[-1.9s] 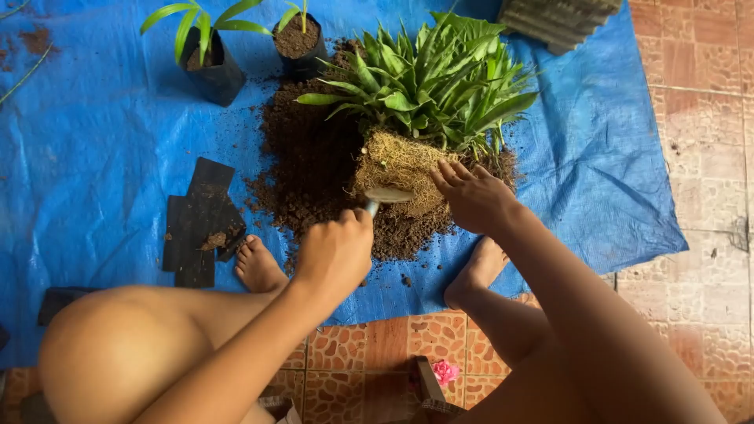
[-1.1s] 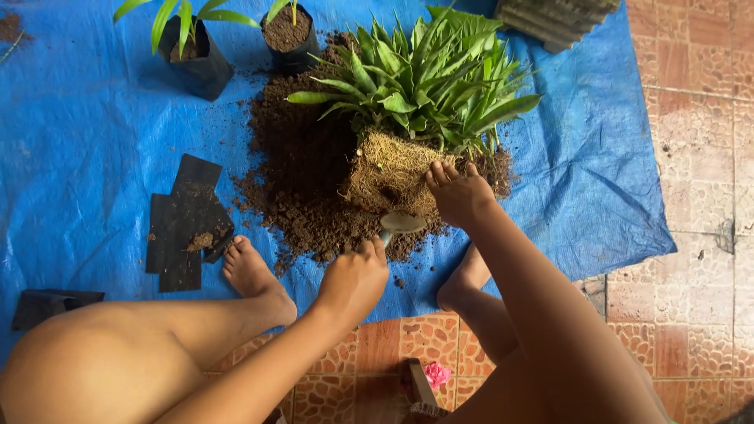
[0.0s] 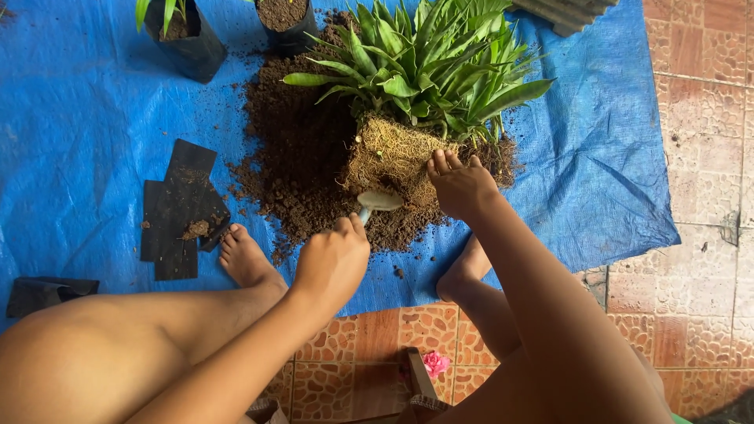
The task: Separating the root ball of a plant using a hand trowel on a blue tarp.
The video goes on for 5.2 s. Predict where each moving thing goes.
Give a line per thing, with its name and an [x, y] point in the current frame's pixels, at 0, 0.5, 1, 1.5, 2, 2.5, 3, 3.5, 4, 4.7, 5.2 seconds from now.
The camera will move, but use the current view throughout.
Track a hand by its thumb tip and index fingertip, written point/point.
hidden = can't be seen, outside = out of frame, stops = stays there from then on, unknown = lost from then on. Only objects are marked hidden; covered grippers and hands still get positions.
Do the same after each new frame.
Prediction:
hand trowel with light blue handle: [372, 205] [377, 219] [380, 233] [389, 232] [391, 206] [395, 212] [396, 209] [385, 199] [369, 193] stops
left hand: [351, 233]/[350, 222] [354, 247]/[353, 237] [362, 256]/[358, 247] [372, 257]/[367, 250] [362, 232]/[364, 221] [366, 241]/[372, 228] [371, 239]/[372, 227] [362, 229]/[363, 216] [347, 225]/[345, 211] [343, 220]/[350, 199] [340, 225]/[342, 203]

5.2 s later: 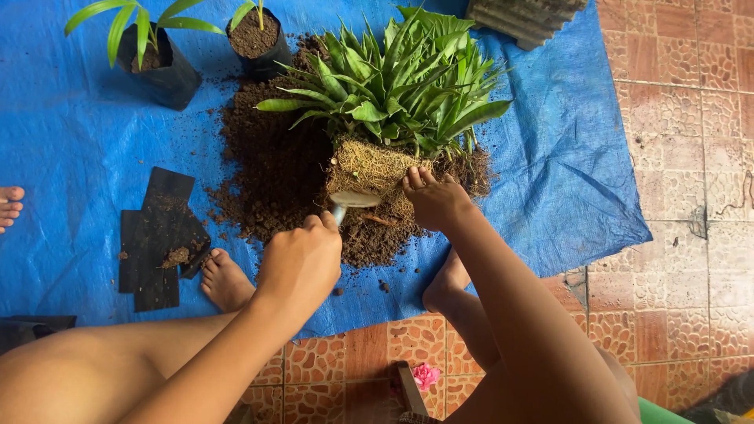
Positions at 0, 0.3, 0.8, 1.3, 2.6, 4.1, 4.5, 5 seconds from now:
hand trowel with light blue handle: [345, 203] [338, 205] [331, 198] [325, 191] [321, 202] [277, 201] [279, 215] [300, 222]
left hand: [319, 241]/[320, 219] [312, 242]/[314, 224] [313, 244]/[309, 228] [305, 232]/[303, 216] [321, 244]/[311, 237] [273, 249]/[262, 233] [276, 255]/[261, 244] [267, 267]/[274, 238]
right hand: [427, 211]/[405, 181] [430, 210]/[406, 180] [430, 207]/[406, 181] [412, 194]/[435, 184] [404, 166]/[422, 176] [404, 166]/[426, 173] stops

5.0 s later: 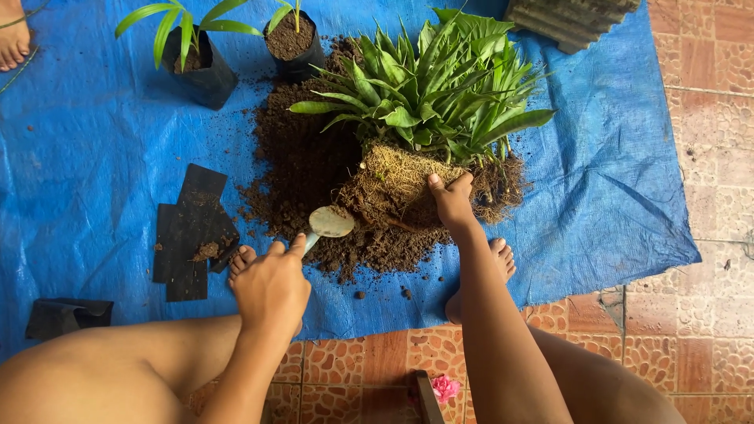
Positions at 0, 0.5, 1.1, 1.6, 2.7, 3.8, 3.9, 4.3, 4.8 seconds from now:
hand trowel with light blue handle: [323, 227] [334, 232] [328, 231] [343, 230] [335, 226] [325, 237] [333, 243] [367, 243] [368, 262]
left hand: [289, 270]/[297, 242] [299, 276]/[310, 246] [285, 261]/[305, 239] [312, 264]/[322, 240] [290, 262]/[312, 234] [288, 268]/[300, 245] [292, 269]/[309, 249] [336, 267]/[345, 248] [363, 299]/[354, 281]

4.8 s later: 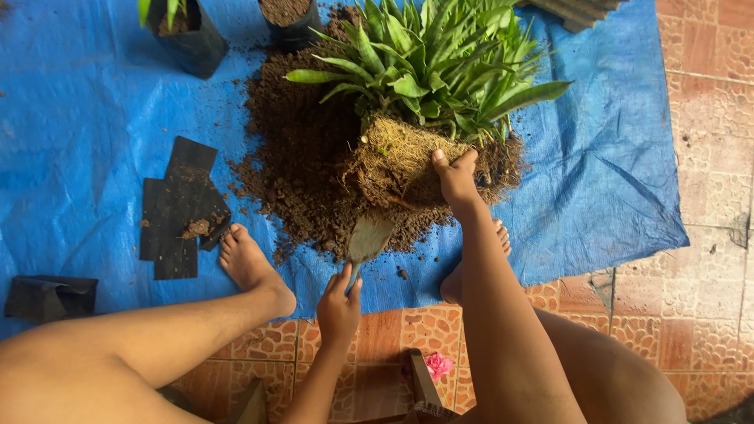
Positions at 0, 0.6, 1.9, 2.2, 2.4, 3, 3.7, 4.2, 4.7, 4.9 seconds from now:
hand trowel with light blue handle: [363, 245] [353, 237] [366, 192] [355, 187] [362, 187] [358, 184] [359, 197] [359, 199] [356, 188] [356, 189]
left hand: [357, 282]/[349, 264] [334, 268]/[333, 249] [334, 211]/[333, 207] [316, 206]/[326, 187] [325, 213]/[335, 192] [307, 207]/[312, 188] [317, 215]/[327, 195] [315, 226]/[329, 200] [315, 215]/[330, 189] [319, 216]/[332, 196]

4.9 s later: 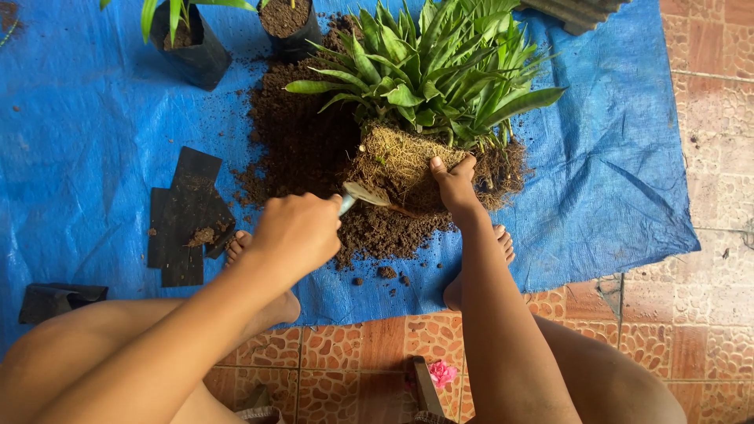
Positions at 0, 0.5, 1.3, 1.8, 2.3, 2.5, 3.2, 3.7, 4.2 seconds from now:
hand trowel with light blue handle: [358, 196] [384, 213] [369, 197] [366, 195] [364, 190] [358, 186] [361, 196] [354, 178] [371, 176]
left hand: [322, 223]/[335, 203] [348, 239]/[363, 217] [339, 221]/[341, 207] [335, 222]/[338, 207] [329, 217]/[336, 199] [327, 206]/[327, 197] [331, 219]/[331, 212] [334, 217]/[333, 210] [369, 220]/[361, 210]

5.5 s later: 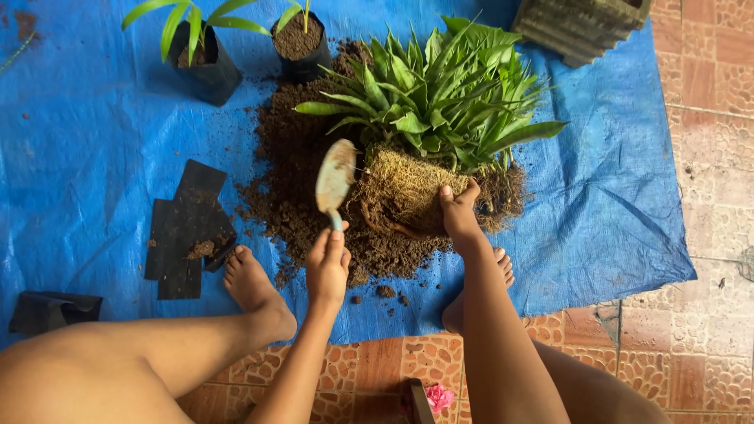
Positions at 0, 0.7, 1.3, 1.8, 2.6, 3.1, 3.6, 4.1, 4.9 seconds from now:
hand trowel with light blue handle: [335, 188] [345, 191] [336, 200] [360, 202] [375, 224] [371, 224] [358, 223] [294, 203] hidden
leafy green plant with root ball: [436, 131] [437, 133] [440, 137] [436, 137] [433, 137] [426, 131] [431, 131] [427, 132] [427, 148]
left hand: [340, 233]/[350, 229] [351, 238]/[347, 234] [341, 241]/[337, 238] [352, 237]/[348, 233] [359, 258]/[355, 246] [350, 257]/[346, 242] [340, 260]/[336, 243] [305, 235]/[309, 247] [346, 185]/[335, 186]
right hand: [447, 186]/[469, 181] [445, 185]/[468, 180] [450, 188]/[471, 184] [445, 190]/[468, 185] [442, 186]/[465, 181] [439, 185]/[460, 180] [439, 184]/[462, 178] [441, 185]/[461, 180] [468, 196]/[463, 194]

